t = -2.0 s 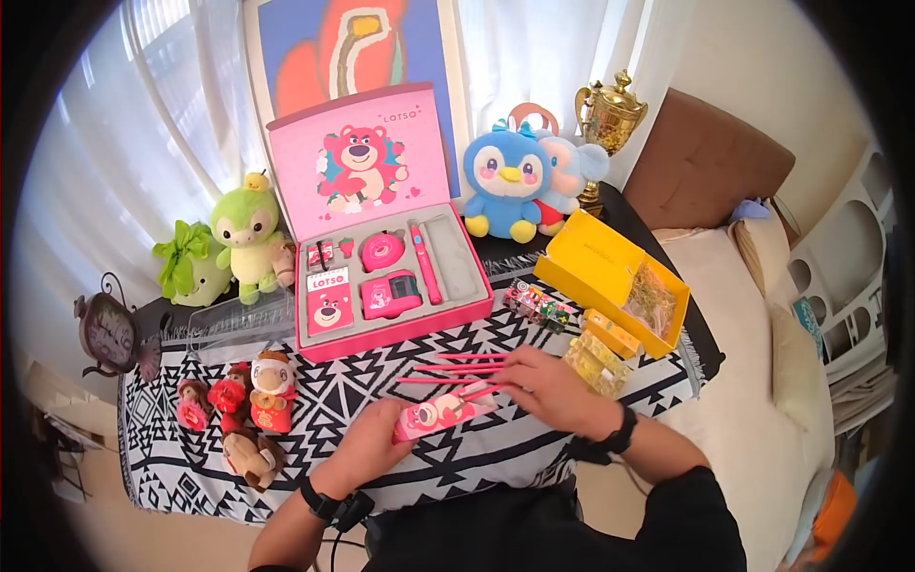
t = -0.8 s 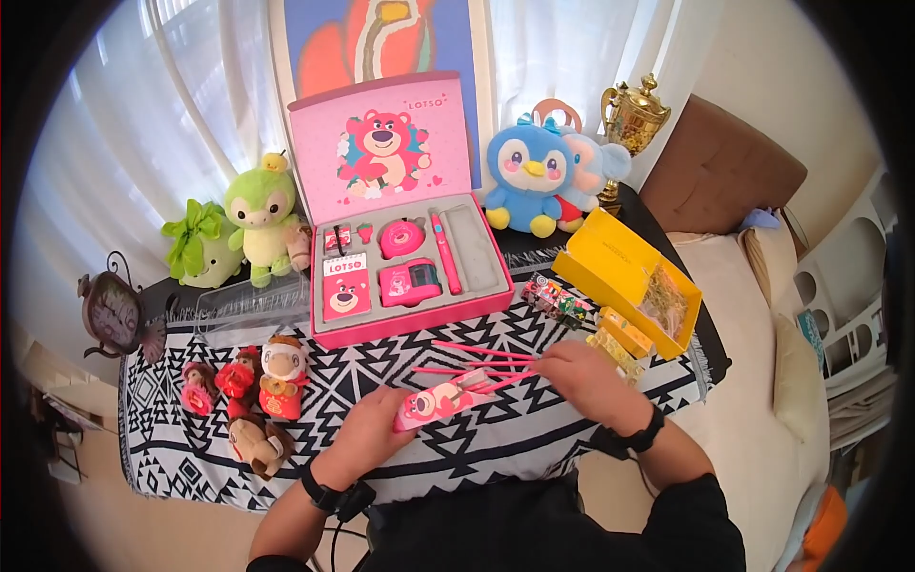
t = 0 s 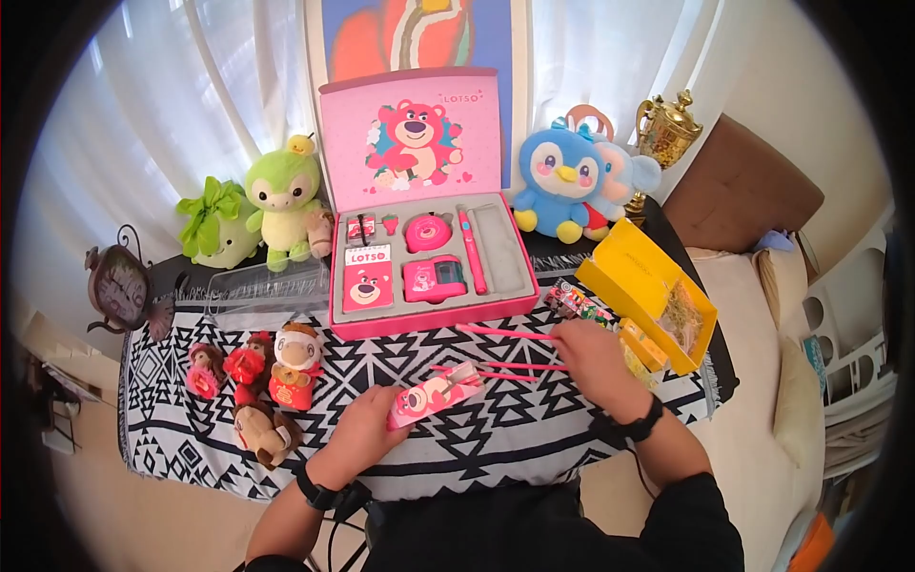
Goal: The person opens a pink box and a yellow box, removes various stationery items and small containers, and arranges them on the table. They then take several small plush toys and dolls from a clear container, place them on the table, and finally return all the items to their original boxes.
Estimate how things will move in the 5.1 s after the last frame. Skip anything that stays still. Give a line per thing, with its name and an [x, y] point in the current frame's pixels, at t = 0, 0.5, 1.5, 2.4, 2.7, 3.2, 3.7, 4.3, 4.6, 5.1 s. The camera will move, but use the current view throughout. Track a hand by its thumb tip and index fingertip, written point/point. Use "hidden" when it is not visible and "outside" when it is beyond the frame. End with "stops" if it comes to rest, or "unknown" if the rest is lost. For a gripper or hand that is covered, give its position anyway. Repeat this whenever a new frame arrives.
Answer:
pink bear pencil box: [435, 396] [471, 404] [467, 405] [444, 400] [440, 402] [452, 404] [451, 405] [474, 410] [489, 414] [513, 259]
pink pencil: [506, 333] [505, 378] hidden hidden hidden hidden hidden hidden hidden hidden
pink pencil: [485, 373] [485, 373] [485, 373] [480, 372] [494, 347] [515, 369] [507, 371] hidden hidden hidden
left hand: [408, 428]/[403, 394] [441, 432]/[442, 397] [441, 431]/[440, 398] [416, 433]/[414, 401] [414, 433]/[407, 401] [425, 433]/[421, 400] [421, 432]/[422, 400] [442, 435]/[450, 398] [449, 432]/[469, 399] [445, 333]/[433, 284]
right hand: [562, 344]/[561, 338] [522, 387]/[508, 358] [543, 381]/[530, 363] [524, 376]/[522, 354] [538, 364]/[539, 358] [572, 366]/[564, 357] [558, 365]/[546, 357] [505, 430]/[478, 380] [529, 415]/[500, 400] [551, 286]/[528, 259]

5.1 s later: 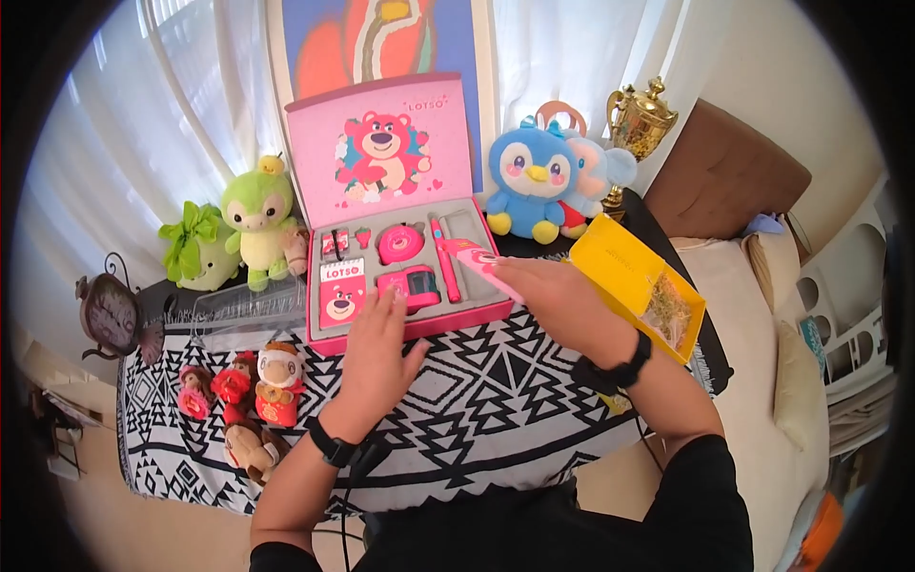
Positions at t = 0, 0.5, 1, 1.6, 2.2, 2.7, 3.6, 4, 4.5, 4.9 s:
pink bear pencil box: [480, 266] [465, 244] [466, 248] [473, 253] stops
yellow gift box: [639, 286] [639, 286] [639, 286] [639, 286] [639, 286] [639, 286] [639, 297] [658, 294] stops
pale yellow clear toiletry pack: [615, 399] [615, 399] [615, 399] [615, 399] [619, 366] [683, 335] [647, 327] [666, 332] stops
colorful patterned tube pack: [560, 309] [560, 309] [560, 309] [560, 309] [560, 309] [560, 309] [560, 309] [564, 312] [556, 308] [649, 318]
left hand: [419, 345]/[402, 297] [430, 366]/[413, 306] [432, 368]/[415, 306] [427, 368]/[412, 307] [452, 363]/[450, 309] [565, 350]/[579, 311] [571, 262]/[570, 242] [537, 309]/[562, 285] [538, 321]/[550, 299] [629, 325]/[644, 296]
right hand: [521, 291]/[494, 266] [477, 281]/[473, 265] [476, 301]/[474, 273] [555, 270]/[552, 246] [602, 400]/[621, 361] [662, 366]/[679, 327] [637, 347]/[644, 327] [605, 367]/[608, 337] [572, 331]/[573, 307] [649, 343]/[660, 311]

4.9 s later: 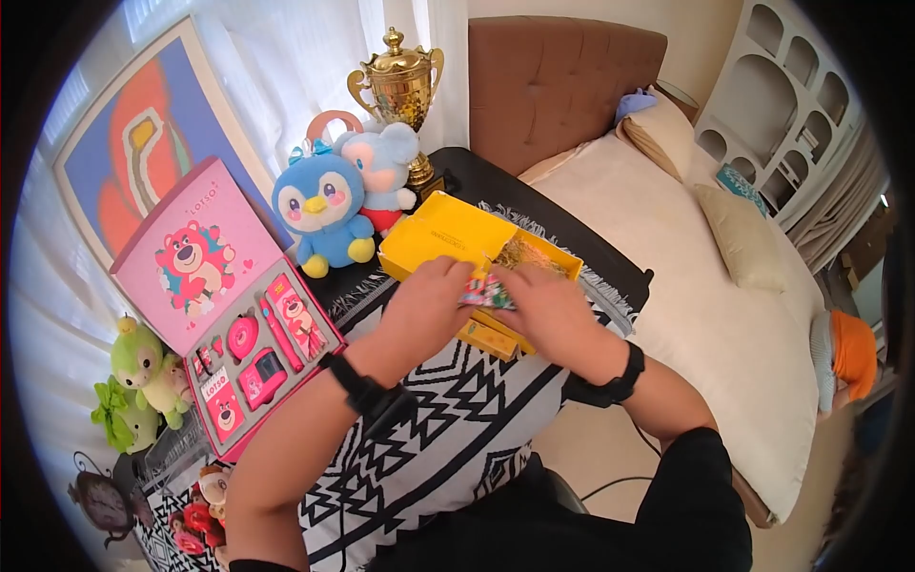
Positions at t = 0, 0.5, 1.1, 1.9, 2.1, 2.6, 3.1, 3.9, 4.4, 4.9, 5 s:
yellow gift box: [478, 257] [479, 267] [468, 267] [472, 264] [472, 266] [473, 267] [476, 266] [454, 280] [447, 297] [434, 310] [433, 308]
colorful patterned tube pack: [486, 292] [520, 254] [515, 250] [529, 252] [529, 252] [529, 252] [529, 252] hidden hidden hidden hidden
small orange carton: [488, 337] [488, 337] [488, 337] [483, 342] [528, 307] [514, 266] [523, 270] hidden hidden hidden hidden
left hand: [468, 310]/[469, 271] [490, 273]/[489, 247] [467, 284]/[470, 275] [462, 289]/[466, 278] [461, 288]/[466, 276] [463, 288]/[468, 276] [403, 254]/[383, 248] [411, 276]/[394, 267] [396, 294]/[386, 269] [382, 295]/[380, 273] [391, 317]/[388, 291]
right hand: [500, 318]/[496, 278] [537, 273]/[545, 249] [541, 269]/[546, 256] [523, 362]/[507, 336] [565, 340]/[553, 313] [540, 284]/[547, 280] [555, 287]/[563, 263] [499, 255]/[493, 250] [487, 305]/[486, 276] [491, 368]/[470, 323] [488, 350]/[468, 304]

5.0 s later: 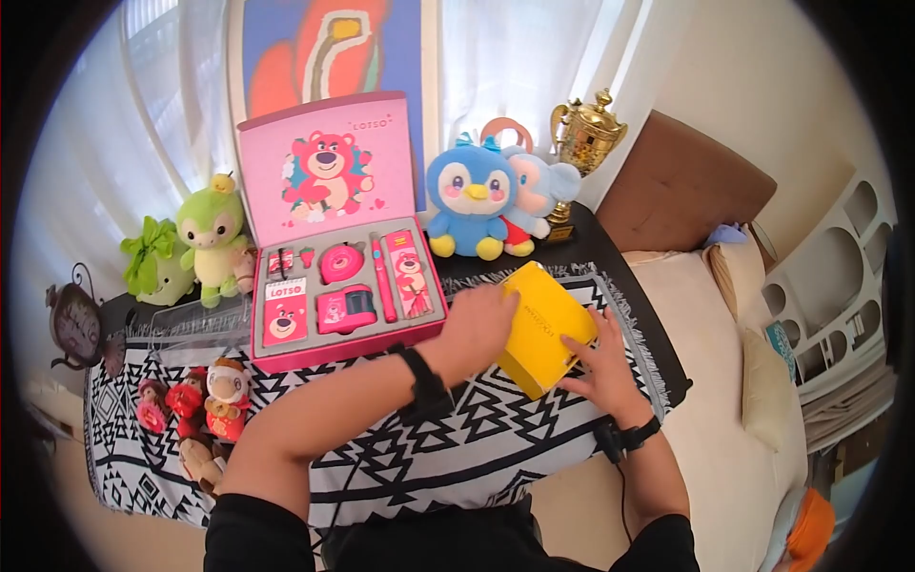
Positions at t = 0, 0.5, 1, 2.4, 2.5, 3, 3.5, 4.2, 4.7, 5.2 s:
yellow gift box: [543, 327] [514, 310] [477, 315] [469, 301] stops
white plush animal in red outfit: [227, 398] [227, 398] [211, 389] [189, 281] [189, 293] [201, 312] [189, 316] [152, 315] stops
doll in red dress: [187, 399] [187, 399] [187, 399] [187, 399] [186, 390] [180, 392] [197, 389] [181, 357] stops
left hand: [504, 317]/[511, 295] [388, 456]/[392, 434] [227, 420]/[201, 387] [187, 388]/[172, 363] [196, 403]/[184, 381] [186, 393]/[183, 386] [198, 401]/[192, 380] [179, 359]/[180, 334] [193, 374]/[201, 359] [187, 362]/[191, 332]
right hand: [563, 382]/[569, 338] [548, 364]/[549, 328] [477, 362]/[464, 327] [197, 302]/[195, 246] [198, 309]/[193, 259] [216, 326]/[209, 285] [217, 319]/[195, 271] [174, 355]/[176, 341] [177, 356]/[181, 336] [171, 348]/[176, 337]

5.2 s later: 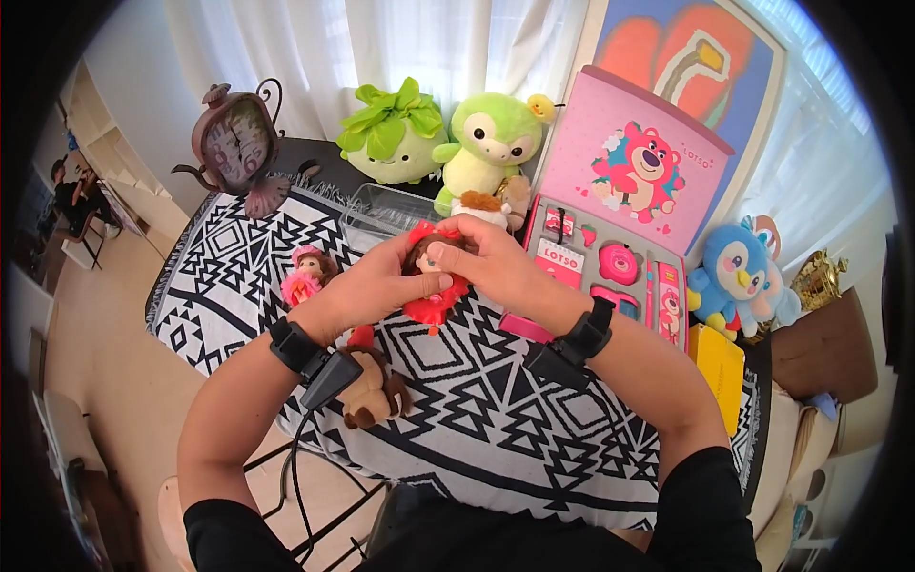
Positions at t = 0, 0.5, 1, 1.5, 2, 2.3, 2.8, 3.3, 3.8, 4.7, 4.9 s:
doll in red dress: [435, 276] [445, 283] [430, 266] [436, 274] [462, 279] [460, 291] [464, 273] [456, 272] [470, 265] [427, 207] [432, 216]
left hand: [449, 282]/[455, 245] [451, 313]/[456, 253] [444, 260]/[444, 236] [446, 264]/[446, 237] [446, 291]/[445, 254] [444, 285]/[451, 277] [393, 287]/[400, 261] [470, 298]/[443, 256] [425, 316]/[412, 257] [423, 219]/[414, 183] [425, 232]/[421, 198]
right hand: [430, 252]/[426, 238] [437, 263]/[440, 254] [449, 271]/[444, 271] [468, 258]/[471, 229] [464, 265]/[457, 235] [458, 280]/[445, 245] [464, 254]/[458, 221] [443, 254]/[444, 222] [462, 240]/[463, 210] [419, 204]/[418, 169] [432, 216]/[433, 189]

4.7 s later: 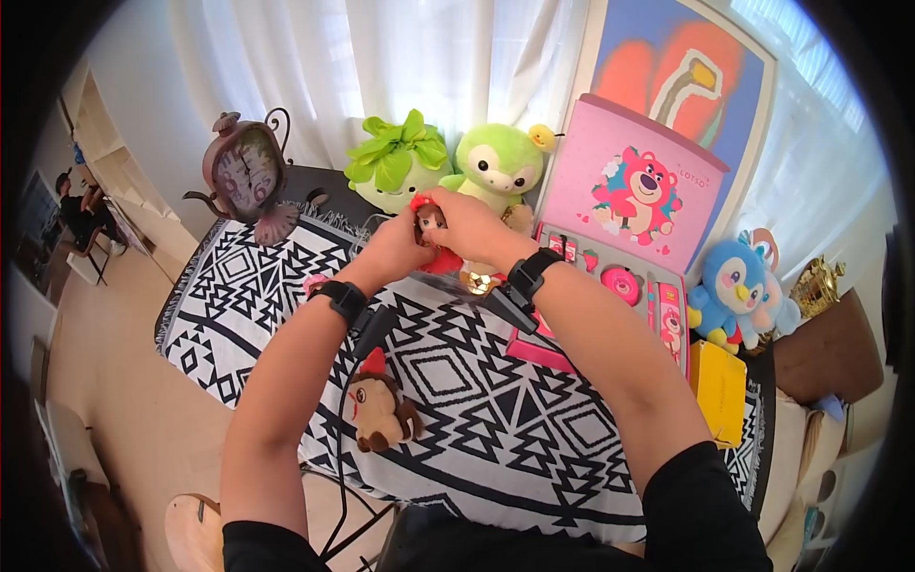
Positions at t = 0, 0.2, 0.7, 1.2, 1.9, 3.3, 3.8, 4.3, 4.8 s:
doll in red dress: [435, 237] [439, 245] [446, 248] [449, 253] [450, 254] [441, 264] stops
doll in pink dress: [315, 287] [315, 287] [315, 287] [315, 287] [315, 287] [321, 311] [385, 219] [386, 233] [375, 240]
brown plush horse: [379, 409] [379, 409] [379, 409] [379, 409] [379, 409] [383, 410] [432, 308] [419, 181] [415, 229]
left hand: [431, 249]/[421, 214] [433, 262]/[428, 228] [450, 266]/[434, 254] [468, 300]/[441, 284] [471, 311]/[450, 280] [331, 306]/[319, 283] [388, 221]/[377, 195] [385, 234]/[380, 211] [377, 240]/[369, 222]
right hand: [427, 236]/[426, 201] [440, 246]/[439, 220] [451, 246]/[454, 224] [450, 253]/[454, 230] [453, 253]/[461, 239] [375, 429]/[366, 390] [437, 339]/[431, 273] [414, 200]/[436, 146] [416, 244]/[420, 203]

